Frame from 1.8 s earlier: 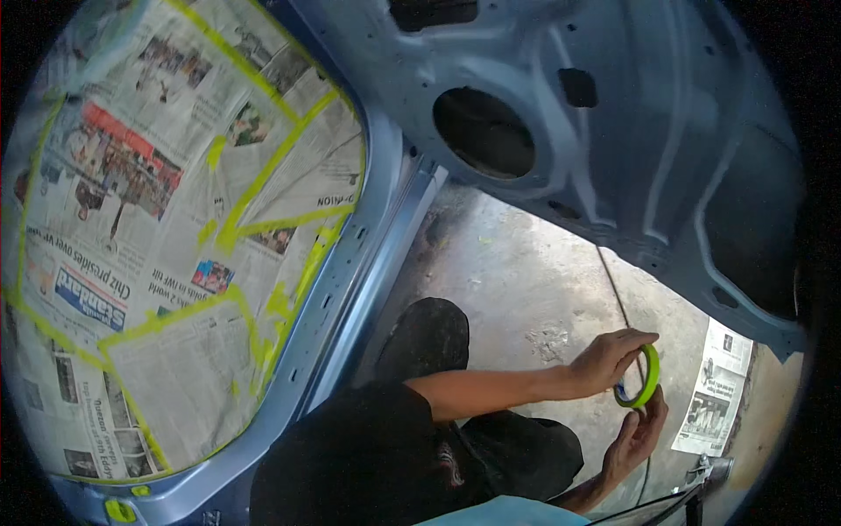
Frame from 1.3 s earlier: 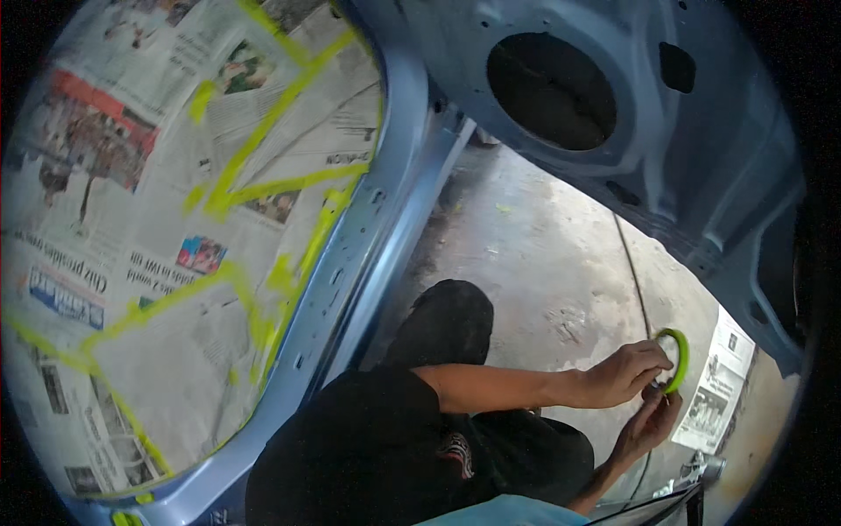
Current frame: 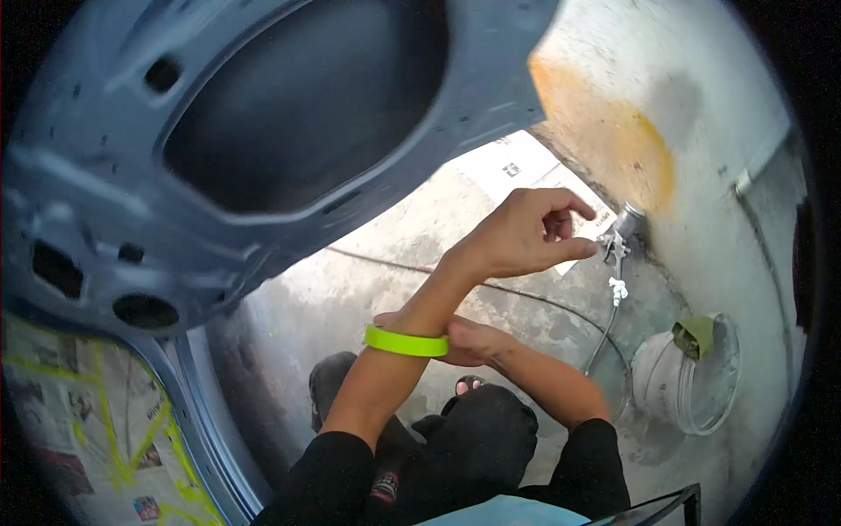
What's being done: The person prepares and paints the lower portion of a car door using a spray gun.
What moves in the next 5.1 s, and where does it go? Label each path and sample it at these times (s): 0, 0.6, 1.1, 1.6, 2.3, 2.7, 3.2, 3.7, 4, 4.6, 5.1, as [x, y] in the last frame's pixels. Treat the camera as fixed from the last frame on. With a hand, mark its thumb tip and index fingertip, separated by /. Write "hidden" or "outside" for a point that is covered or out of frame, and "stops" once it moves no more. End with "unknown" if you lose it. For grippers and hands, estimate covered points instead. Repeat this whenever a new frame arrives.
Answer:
neon yellow-green masking tape roll: [406, 342] [430, 324] [348, 297] [379, 260] [376, 232] [377, 200] [350, 129] [296, 31] [259, 89] [332, 345] [322, 421]
metal paint spray gun with cup: [622, 237] [622, 237] [622, 237] [618, 243] [618, 247] [621, 226] [677, 161] [709, 155] [703, 165] [610, 195] [482, 254]
left hand: [591, 251]/[591, 221] [583, 266]/[586, 243] [474, 212]/[478, 154] [497, 183]/[506, 128] [494, 174]/[519, 133] [511, 145]/[526, 98] [491, 89]/[515, 51] [541, 8]/outside [533, 43]/outside [524, 234]/[524, 199] [442, 270]/[461, 266]
right hand: [419, 350]/[383, 327] [451, 328]/[413, 318] [609, 274]/[632, 271] [610, 257]/[624, 260] [600, 281]/[597, 287] [600, 269]/[595, 260] [662, 205]/[652, 209] [692, 212]/[681, 200] [681, 227]/[672, 207] [569, 269]/[578, 238] [465, 324]/[468, 295]

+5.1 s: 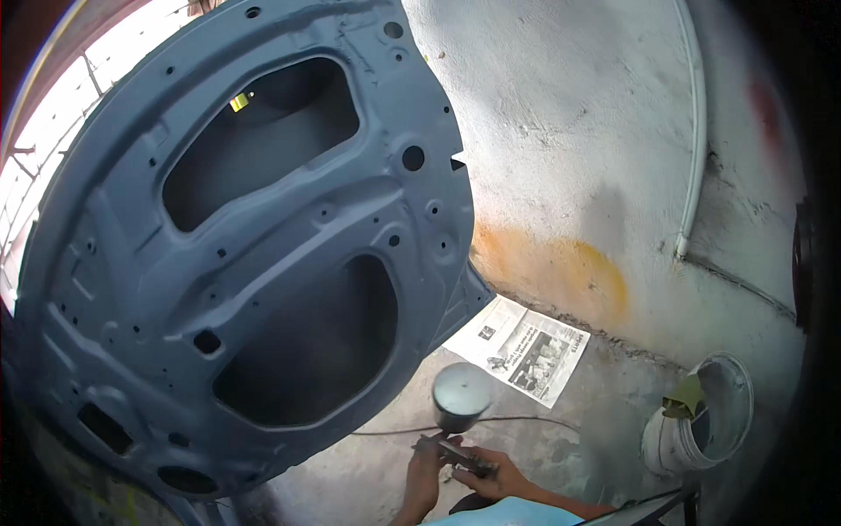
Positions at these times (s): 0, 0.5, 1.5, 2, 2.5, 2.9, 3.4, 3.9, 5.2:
metal paint spray gun with cup: [455, 429] [402, 458] outside outside outside outside outside outside outside
left hand: [429, 445]/[445, 437] [372, 486]/[397, 478] outside outside unknown
right hand: [454, 479]/[454, 458] [416, 499]/[416, 496] outside outside outside outside outside outside outside

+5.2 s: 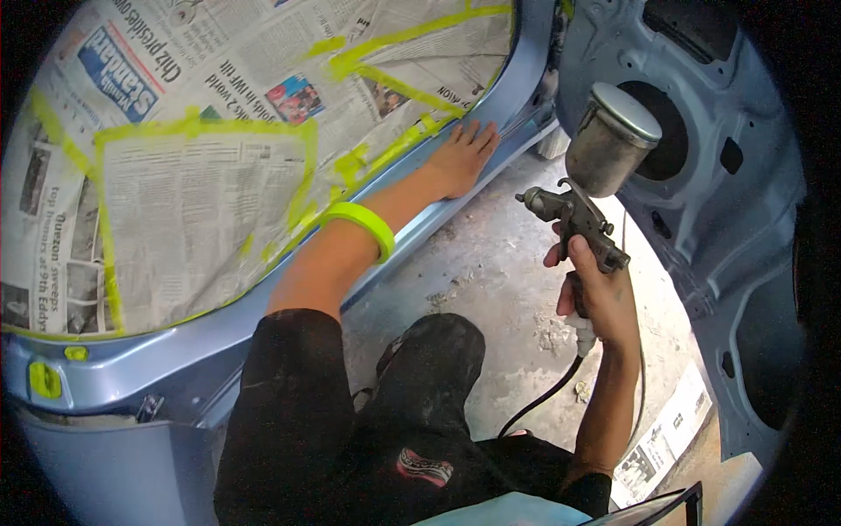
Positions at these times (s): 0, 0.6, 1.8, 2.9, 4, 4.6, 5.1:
neon yellow-green masking tape roll: [361, 226] [219, 455] [208, 469] [216, 525] [228, 518] outside outside
metal paint spray gun with cup: [585, 193] [453, 252] [392, 277] [353, 302] [374, 299] [368, 305] [359, 307]
left hand: [477, 162]/[487, 132] [296, 320]/[287, 279] [283, 327]/[250, 294] [215, 371]/[167, 343] [153, 358]/[107, 365] [113, 351]/[70, 342] [112, 364]/[70, 355]
right hand: [574, 235]/[558, 238] [466, 307]/[466, 318] [403, 338]/[412, 340] [387, 349]/[386, 358] [405, 355]/[390, 346] [402, 374]/[394, 359] [396, 370]/[391, 363]

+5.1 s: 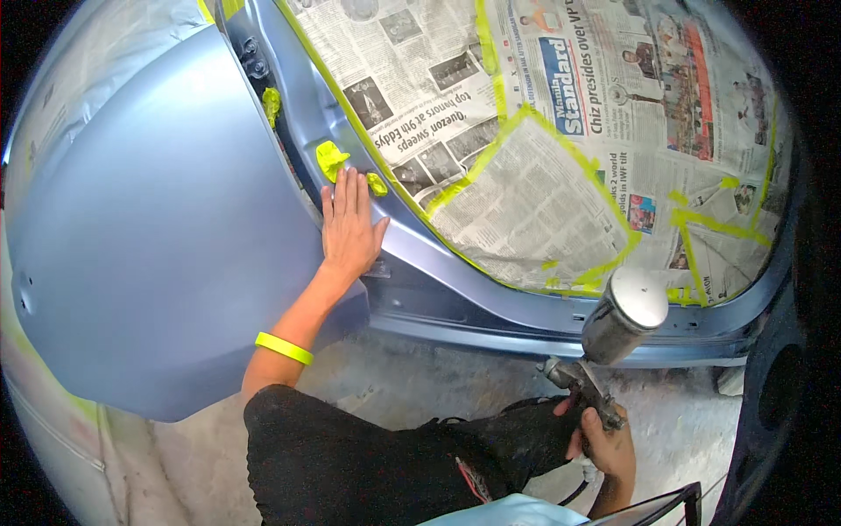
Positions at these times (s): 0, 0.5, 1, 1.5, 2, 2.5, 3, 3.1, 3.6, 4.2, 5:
neon yellow-green masking tape roll: [284, 348] [236, 314] [237, 273] [231, 257] [241, 263] [231, 302] [265, 334] [271, 352] [269, 355] [360, 415] [308, 421]
metal paint spray gun with cup: [598, 360] [597, 366] [594, 365] [595, 360] [595, 361] [597, 359] [608, 362] [610, 363] [597, 367] [584, 368] [584, 373]
left hand: [387, 219]/[367, 177] [314, 139]/[278, 88] [336, 131]/[296, 53] [332, 90]/[290, 24] [335, 103]/[327, 49] [358, 165]/[339, 122] [364, 181]/[318, 137] [368, 199]/[318, 154] [398, 250]/[370, 202] [460, 339]/[430, 302] [397, 317]/[353, 281]

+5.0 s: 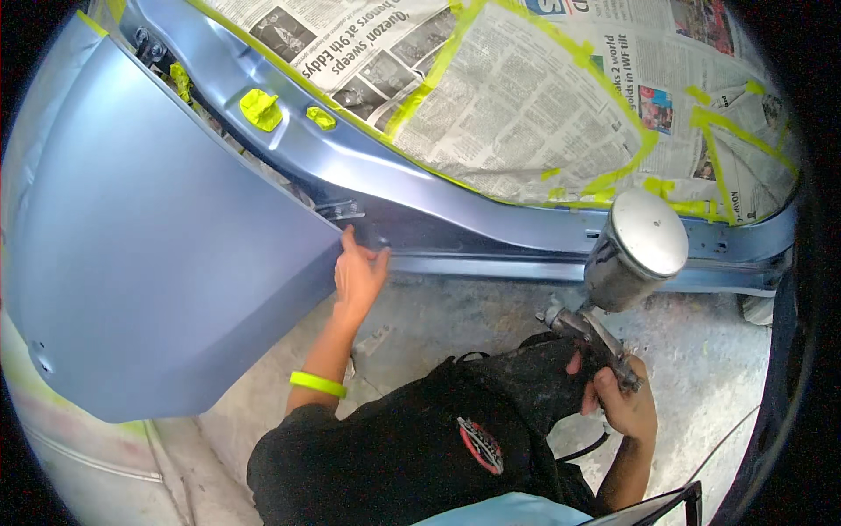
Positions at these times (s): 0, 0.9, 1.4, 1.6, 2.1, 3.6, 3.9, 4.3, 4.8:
neon yellow-green masking tape roll: [318, 384] [315, 402] [307, 395] [304, 377] [324, 371] [338, 377] [327, 370] [348, 372] [332, 370]
metal paint spray gun with cup: [605, 310] [563, 250] [414, 203] [394, 205] [406, 205] [397, 194] [396, 188] [398, 182] [393, 187]
left hand: [389, 253]/[335, 225] [428, 262]/[413, 249] [381, 249]/[358, 227] [369, 244]/[340, 215] [405, 244]/[379, 215] [412, 239]/[357, 208] [400, 226]/[335, 197] [409, 214]/[348, 196] [395, 217]/[340, 189]
right hand: [593, 369]/[582, 347] [559, 338]/[560, 291] [416, 256]/[427, 257] [391, 247]/[409, 255] [400, 245]/[415, 248] [391, 234]/[410, 240] [392, 228]/[412, 242] [396, 225]/[410, 231] [391, 233]/[412, 238]

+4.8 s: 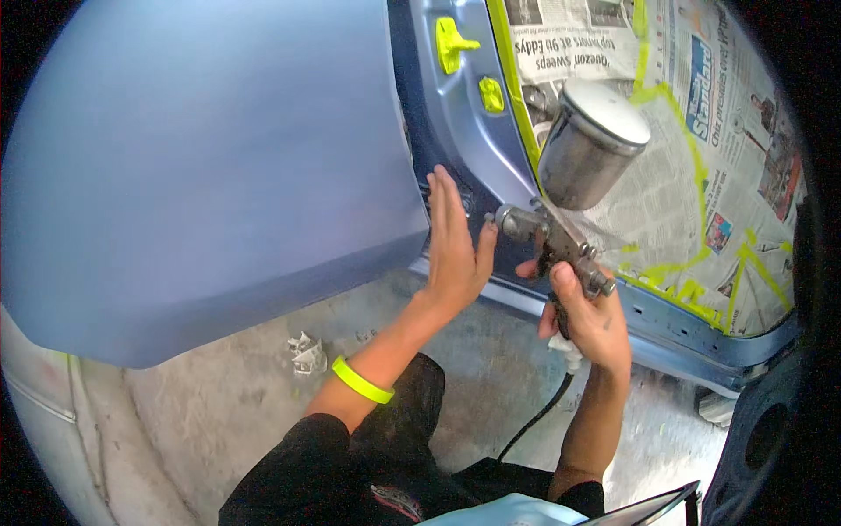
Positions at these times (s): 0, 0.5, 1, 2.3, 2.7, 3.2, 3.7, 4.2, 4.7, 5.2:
neon yellow-green masking tape roll: [363, 381] [384, 333] [362, 333] [339, 252] [342, 259] [336, 265] [341, 264] [160, 208] [116, 260] [187, 252]
metal paint spray gun with cup: [564, 212] [595, 211] [572, 208] [588, 205] [592, 203] [601, 207] [590, 207] [609, 203] [621, 209] [634, 215]
left hand: [495, 233]/[453, 177] [513, 164]/[440, 120] [502, 177]/[441, 122] outside [504, 4]/outside [504, 10]/outside [497, 9]/outside [439, 56]/outside [398, 98]/[425, 36] [437, 169]/[461, 89]
right hand: [561, 259]/[544, 267] [579, 274]/[559, 261] [560, 276]/[540, 249] [569, 281]/[549, 254] [574, 278]/[555, 250] [589, 274]/[562, 257] [572, 280]/[552, 261] [596, 277]/[568, 265] [603, 282]/[576, 272] [620, 286]/[591, 271]

